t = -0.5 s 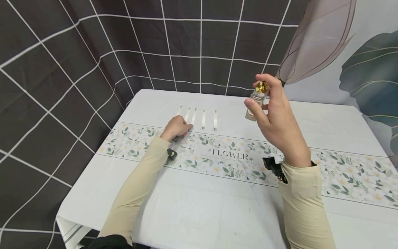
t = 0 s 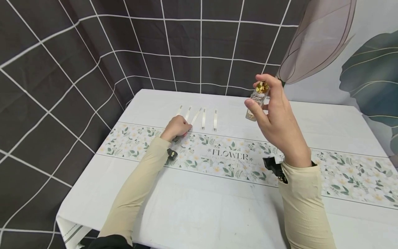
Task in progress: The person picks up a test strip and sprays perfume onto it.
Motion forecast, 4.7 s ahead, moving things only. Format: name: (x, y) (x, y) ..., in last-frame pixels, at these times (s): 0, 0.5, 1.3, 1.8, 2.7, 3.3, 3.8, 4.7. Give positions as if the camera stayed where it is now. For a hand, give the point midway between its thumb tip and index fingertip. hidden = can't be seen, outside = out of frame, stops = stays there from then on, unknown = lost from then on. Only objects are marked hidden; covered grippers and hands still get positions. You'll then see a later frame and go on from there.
glass perfume bottle with gold sprayer: (257, 99) (261, 98) (273, 93) (275, 93) (271, 95) (271, 96) (271, 95) (267, 96)
white paper test strip: (195, 118) (195, 109) (197, 91) (201, 88) (210, 95) (212, 97) stops
left hand: (191, 130) (191, 122) (190, 110) (187, 109) (190, 120) stops
right hand: (255, 88) (261, 85) (273, 75) (273, 76) (266, 81) (267, 82) (267, 80) (263, 81)

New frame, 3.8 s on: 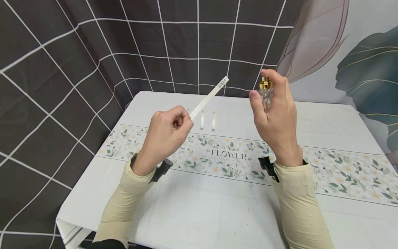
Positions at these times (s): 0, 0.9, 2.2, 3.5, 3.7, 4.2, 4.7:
white paper test strip: (209, 98) (210, 98) hidden (200, 79) (198, 77) (192, 71) (188, 77)

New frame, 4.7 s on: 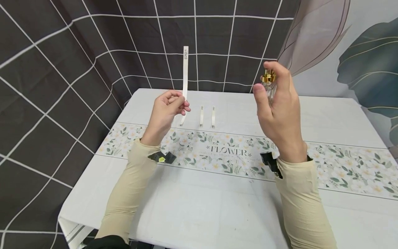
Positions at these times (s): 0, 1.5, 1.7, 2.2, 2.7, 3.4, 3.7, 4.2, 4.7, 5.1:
white paper test strip: (185, 73) (193, 105) (193, 109) (195, 114) stops
left hand: (186, 97) (191, 112) (192, 113) (193, 117) (196, 120) (195, 116) (200, 119) (204, 123) (201, 120) (197, 116)

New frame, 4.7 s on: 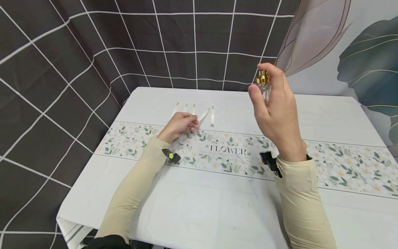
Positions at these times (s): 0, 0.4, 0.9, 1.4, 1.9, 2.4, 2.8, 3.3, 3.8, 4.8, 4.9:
glass perfume bottle with gold sprayer: (264, 87) (265, 87) (265, 88) (269, 88) stops
white paper test strip: (203, 115) (201, 109) (205, 97) (209, 90) (213, 88) (217, 93) stops
left hand: (200, 118) (196, 115) (196, 109) (196, 106) (196, 110) (199, 116) stops

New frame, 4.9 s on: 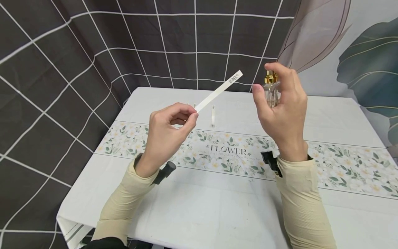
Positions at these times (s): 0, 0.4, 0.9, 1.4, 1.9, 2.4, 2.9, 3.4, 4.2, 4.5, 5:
white paper test strip: (218, 91) (218, 92) (219, 92) (219, 91) (216, 88) (212, 80) (208, 80) (210, 92) (206, 107) (204, 111) (204, 115)
left hand: (198, 115) (198, 115) (199, 115) (199, 115) (197, 112) (201, 108) (204, 106) (205, 108) (204, 115) (205, 118) (205, 121)
right hand: (265, 74) (267, 74) (269, 73) (269, 73) stops

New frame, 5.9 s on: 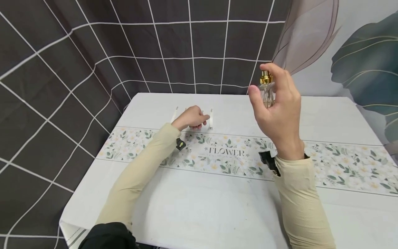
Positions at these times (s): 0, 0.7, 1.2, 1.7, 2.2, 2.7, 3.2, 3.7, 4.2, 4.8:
white paper test strip: (211, 119) (211, 119) (212, 117) (215, 116) (213, 109) (212, 105) (209, 96) (208, 95) (209, 91) (212, 93)
left hand: (208, 121) (213, 126) (214, 126) (212, 125) (207, 120) (205, 117) (201, 114) (199, 114) (198, 114) (198, 119)

